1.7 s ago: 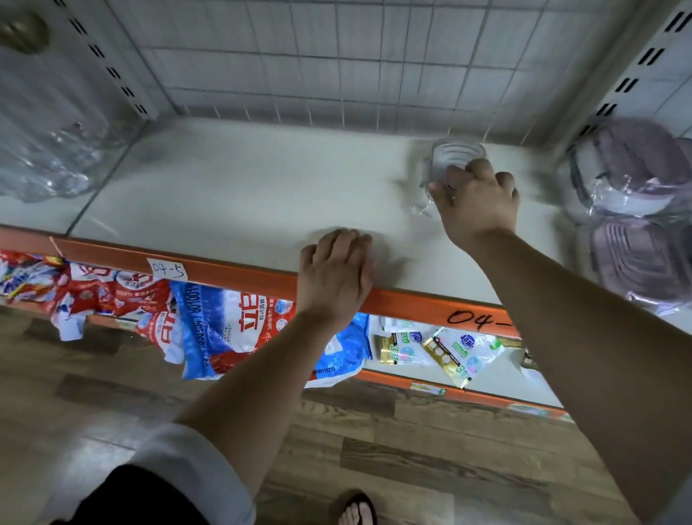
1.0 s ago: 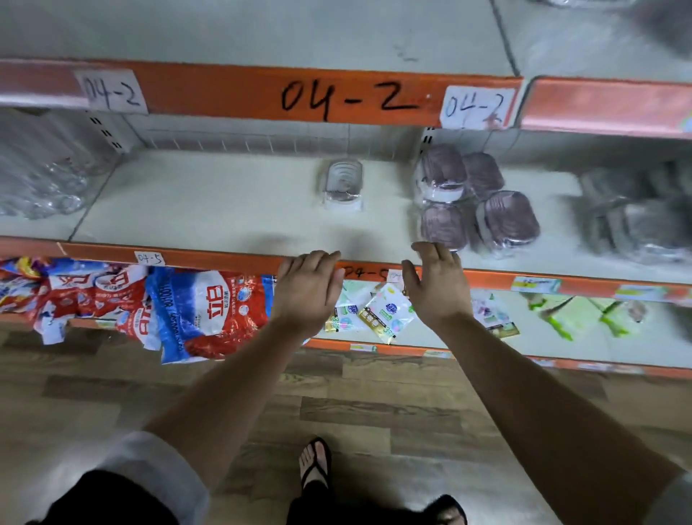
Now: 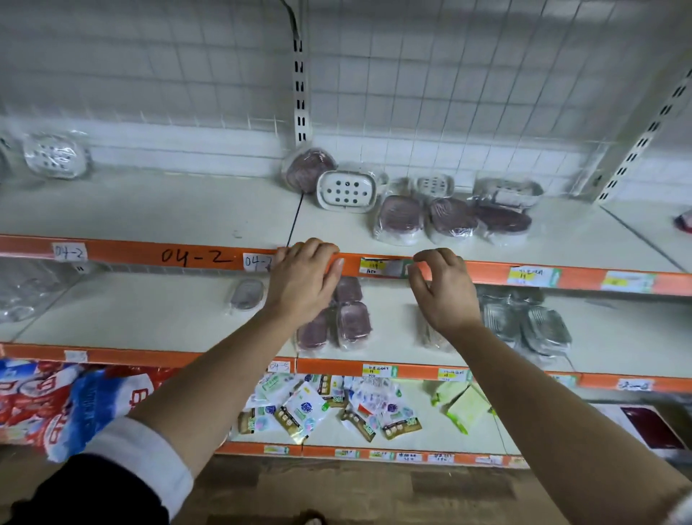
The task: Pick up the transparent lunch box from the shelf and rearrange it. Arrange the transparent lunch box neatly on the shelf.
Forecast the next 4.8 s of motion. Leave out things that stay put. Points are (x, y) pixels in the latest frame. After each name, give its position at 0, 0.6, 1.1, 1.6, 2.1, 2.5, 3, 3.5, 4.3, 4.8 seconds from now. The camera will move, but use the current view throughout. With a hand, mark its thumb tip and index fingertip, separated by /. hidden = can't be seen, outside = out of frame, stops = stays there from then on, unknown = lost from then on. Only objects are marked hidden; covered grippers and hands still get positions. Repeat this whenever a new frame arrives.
pink lunch box: (399, 218) (401, 212) (396, 211) (386, 229) (345, 313) (314, 342) (316, 321) stops
pink lunch box: (452, 220) (447, 213) (445, 215) (459, 238) (431, 315) (396, 341) (373, 318) (358, 292) (344, 284) (348, 284)
left hand: (338, 257)/(333, 255) (409, 231)/(398, 213) (402, 226)/(386, 210) (396, 250)/(375, 230) (356, 339)/(330, 313) (327, 363)/(307, 348) (329, 340)/(314, 325) (303, 336)/(296, 321) (289, 326)/(288, 316) (296, 329)/(296, 318)
right hand: (415, 269)/(418, 263) (438, 231)/(449, 216) (431, 227)/(440, 218) (452, 249)/(459, 233) (429, 338)/(437, 311) (388, 359)/(399, 344) (366, 331)/(376, 323) (350, 301)/(363, 293) (337, 284)/(348, 279) (346, 303)/(353, 296)

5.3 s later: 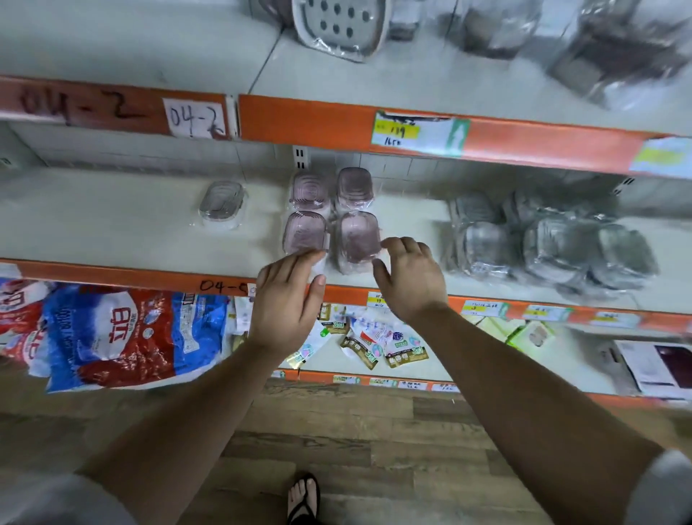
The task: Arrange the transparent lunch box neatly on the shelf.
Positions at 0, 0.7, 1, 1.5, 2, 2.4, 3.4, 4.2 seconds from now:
pink lunch box with white perforated base: (341, 22) (341, 22) (341, 22) (328, 7) (341, 25) (339, 45) (285, 58) (266, 58)
left hand: (319, 275)/(321, 257) (450, 127)/(444, 100) outside (394, 3)/outside (364, 3)/outside (336, 47)/(323, 16) (277, 42)/(254, 28) (266, 51)/(239, 27)
right hand: (378, 258)/(385, 244) (582, 165)/(576, 159) (571, 55)/(572, 54) (511, 25)/(515, 24) (481, 25)/(482, 27) (461, 25)/(461, 30) outside outside

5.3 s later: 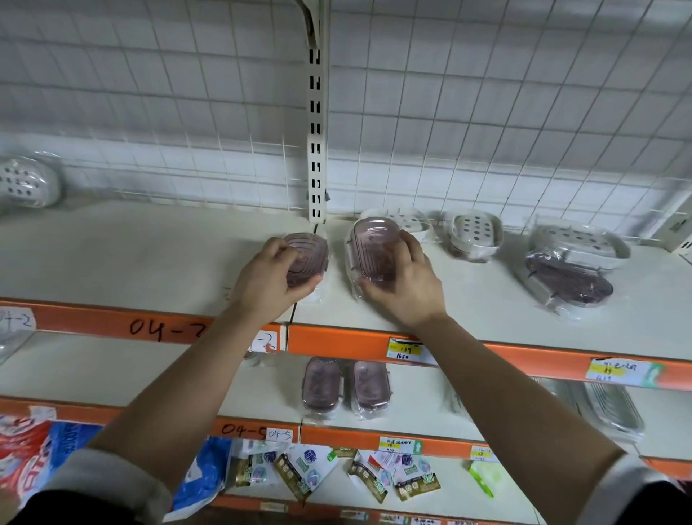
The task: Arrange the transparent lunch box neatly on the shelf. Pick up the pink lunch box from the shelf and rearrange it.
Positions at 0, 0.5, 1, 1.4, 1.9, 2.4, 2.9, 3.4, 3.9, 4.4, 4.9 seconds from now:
pink lunch box with white perforated base: (304, 261) (322, 302) (342, 478) (336, 445) (324, 382) (324, 351) (331, 329) (340, 369) (340, 369) hidden hidden
pink lunch box: (375, 252) (414, 298) (457, 487) (414, 430) (368, 352) (357, 340) (368, 342) stops
left hand: (316, 278)/(296, 261) (337, 320)/(315, 292) (355, 498)/(324, 435) (356, 458)/(328, 422) (338, 389)/(321, 369) (335, 356)/(319, 338) (343, 340)/(329, 320) (358, 429)/(349, 425) (415, 434)/(398, 429) (403, 287)/(394, 278) (398, 245)/(391, 223)
right hand: (359, 277)/(389, 244) (399, 311)/(417, 277) (441, 505)/(451, 444) (404, 442)/(422, 424) (365, 351)/(378, 343) (369, 337)/(373, 332) (381, 369)/(383, 360) (413, 428)/(414, 414) (505, 445)/(501, 436) (493, 312)/(492, 305) (465, 253)/(465, 253)

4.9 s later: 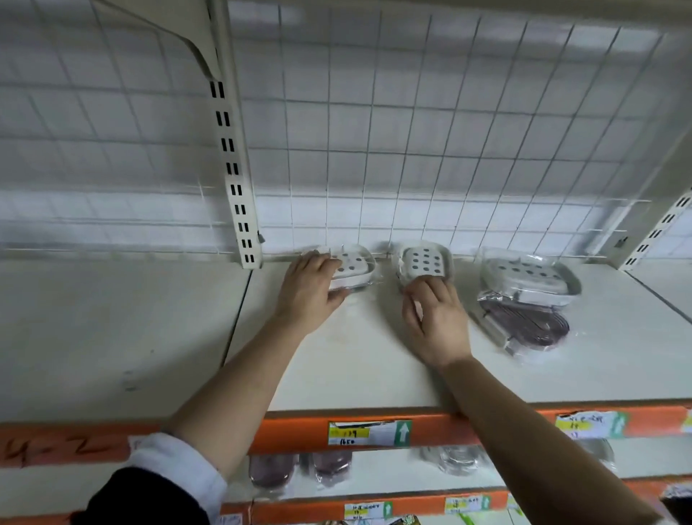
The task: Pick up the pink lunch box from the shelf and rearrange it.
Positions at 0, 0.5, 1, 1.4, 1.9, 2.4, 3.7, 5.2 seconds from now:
transparent lunch box with white perforated base: (344, 266) (345, 264) (324, 276) (311, 281) (317, 283) (317, 282) (288, 408) (177, 483)
pink lunch box with white perforated base: (423, 264) (423, 264) (423, 264) (423, 264) (418, 277) (418, 280) (416, 381) (279, 447)
left hand: (343, 291)/(334, 265) (338, 281)/(331, 252) (329, 290)/(307, 268) (290, 279)/(285, 266) (316, 284)/(307, 287) (322, 291)/(307, 286) (302, 446)/(277, 403) (189, 502)/(180, 479)
right hand: (414, 299)/(414, 298) (420, 292)/(417, 294) (419, 303)/(419, 288) (413, 304)/(415, 276) (401, 306)/(414, 293) (407, 296)/(419, 271) (409, 452)/(427, 391) (246, 487)/(274, 460)

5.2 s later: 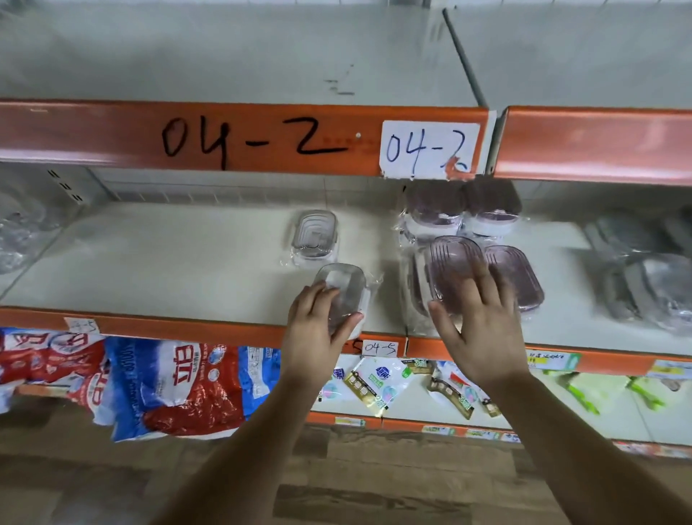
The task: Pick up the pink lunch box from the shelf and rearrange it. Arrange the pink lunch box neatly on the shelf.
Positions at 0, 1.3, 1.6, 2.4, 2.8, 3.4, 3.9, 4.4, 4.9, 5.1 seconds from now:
transparent lunch box with white perforated base: (339, 294) (310, 224) stops
left hand: (357, 314)/(336, 296) (328, 254)/(308, 237) (363, 296)/(352, 280) outside unknown
right hand: (435, 300)/(453, 284) (403, 290)/(411, 269) (434, 305)/(442, 289) outside unknown

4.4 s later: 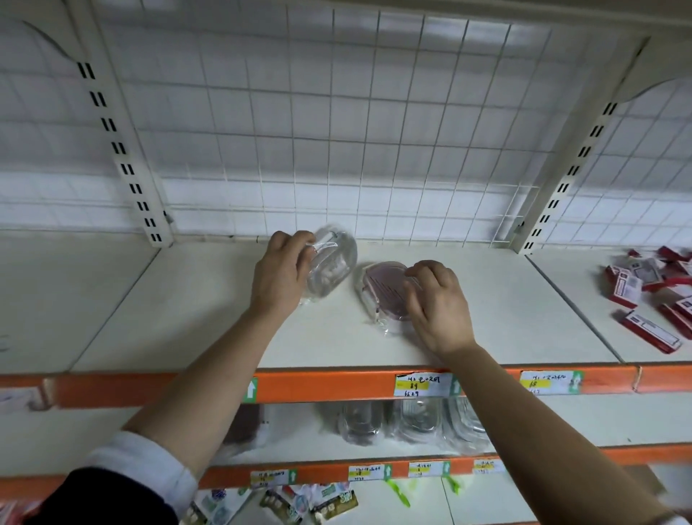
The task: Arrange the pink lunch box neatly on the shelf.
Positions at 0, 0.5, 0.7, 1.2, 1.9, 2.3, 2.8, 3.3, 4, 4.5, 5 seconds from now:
transparent lunch box with white perforated base: (329, 261) (318, 267) (318, 270) (315, 278) (246, 494) outside (75, 460) (73, 455) (87, 438) (115, 412) (117, 393)
pink lunch box: (389, 292) (386, 292) (387, 291) (384, 305) (371, 456) (280, 490) (243, 421) (232, 410) stops
left hand: (308, 249)/(309, 240) (310, 261)/(287, 270) (303, 266)/(291, 257) (335, 305)/(312, 277) (268, 520)/(241, 477) outside (104, 469)/(91, 451) (105, 463)/(95, 451) (107, 467)/(114, 451) (139, 446)/(144, 420) (148, 419)/(147, 389)
right hand: (410, 285)/(409, 279) (388, 298)/(397, 295) (382, 305)/(396, 292) (373, 316)/(388, 296) (361, 513)/(389, 464) outside/(289, 513) (221, 441)/(243, 422) (208, 426)/(234, 411) (145, 429)/(162, 419) (151, 429)/(167, 421) (149, 429)/(167, 421)

